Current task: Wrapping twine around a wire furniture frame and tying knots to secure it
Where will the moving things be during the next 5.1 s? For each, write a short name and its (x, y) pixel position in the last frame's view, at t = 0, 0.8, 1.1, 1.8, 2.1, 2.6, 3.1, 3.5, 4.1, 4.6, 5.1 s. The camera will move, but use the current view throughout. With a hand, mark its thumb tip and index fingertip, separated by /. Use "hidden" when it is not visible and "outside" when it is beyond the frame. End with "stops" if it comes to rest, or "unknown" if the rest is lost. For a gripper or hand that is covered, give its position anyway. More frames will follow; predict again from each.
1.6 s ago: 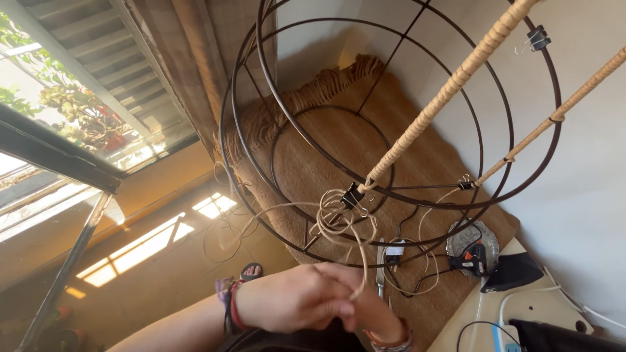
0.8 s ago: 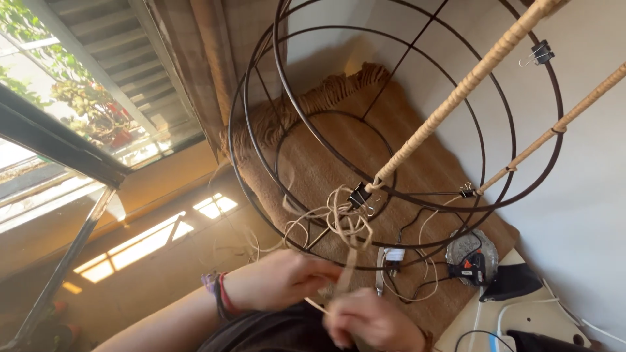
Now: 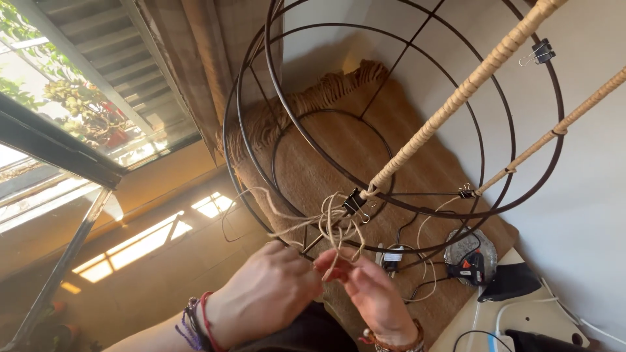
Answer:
length of beige twine: (333, 238) (338, 235) (345, 228) (341, 228) (336, 230) (340, 232) (338, 214) (329, 215) (342, 211) (333, 221) (334, 219)
left hand: (322, 284)/(306, 286) (316, 291)/(323, 290) (285, 276)/(277, 282) (309, 284)/(324, 285) (303, 305)/(303, 316) (294, 287)/(300, 291) (316, 220)/(319, 208) (306, 219)/(309, 212) (300, 217)/(306, 217) (320, 238)/(315, 220) (317, 280)/(295, 275)
right hand: (349, 270)/(325, 259) (354, 304)/(348, 319) (396, 269)/(378, 271) (360, 293)/(351, 312) (363, 271)/(346, 267) (346, 276)/(327, 277) (327, 281)/(317, 279) (335, 275)/(327, 276) (374, 256)/(368, 249) (358, 230)/(361, 225) (410, 264)/(390, 272)

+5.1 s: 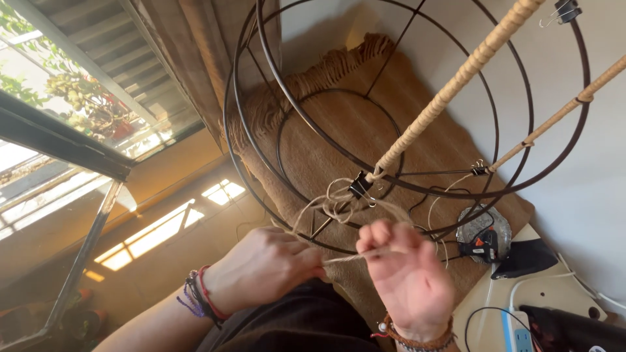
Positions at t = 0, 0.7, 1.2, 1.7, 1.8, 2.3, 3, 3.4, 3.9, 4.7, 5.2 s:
length of beige twine: (339, 211) (340, 213) (340, 208) (330, 217) (330, 218) (346, 221) (340, 227) (336, 216) (345, 221) (336, 217) (346, 216)
left hand: (325, 273)/(303, 268) (289, 276)/(279, 282) (298, 280)/(297, 288) (313, 259)/(310, 260) (318, 264)/(310, 249) (326, 300)/(325, 308) (322, 274)/(337, 263) (314, 251)/(321, 254) (330, 291)/(334, 293) (335, 279)/(354, 278) (332, 288)/(333, 289)
right hand: (420, 255)/(399, 264) (421, 278)/(406, 290) (401, 273)/(381, 280) (340, 260)/(321, 249) (347, 248)/(328, 241) (357, 264)/(338, 253) (353, 302)/(350, 321) (356, 249)/(337, 243) (365, 271)/(337, 252) (327, 295)/(320, 297) (345, 276)/(327, 279)

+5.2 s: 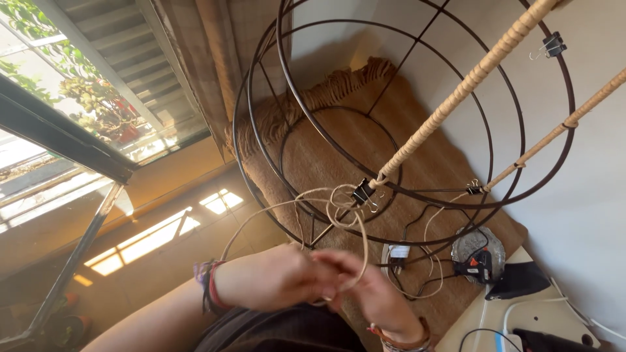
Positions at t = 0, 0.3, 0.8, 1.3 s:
length of beige twine: (344, 223) (336, 223) (334, 212) (333, 224)
left hand: (329, 292)/(329, 295) (313, 276)/(343, 279) (329, 240)/(337, 230) (323, 280)/(313, 278)
right hand: (341, 281)/(323, 285) (325, 301)/(318, 304) (348, 227)/(350, 224) (375, 261)/(347, 258)

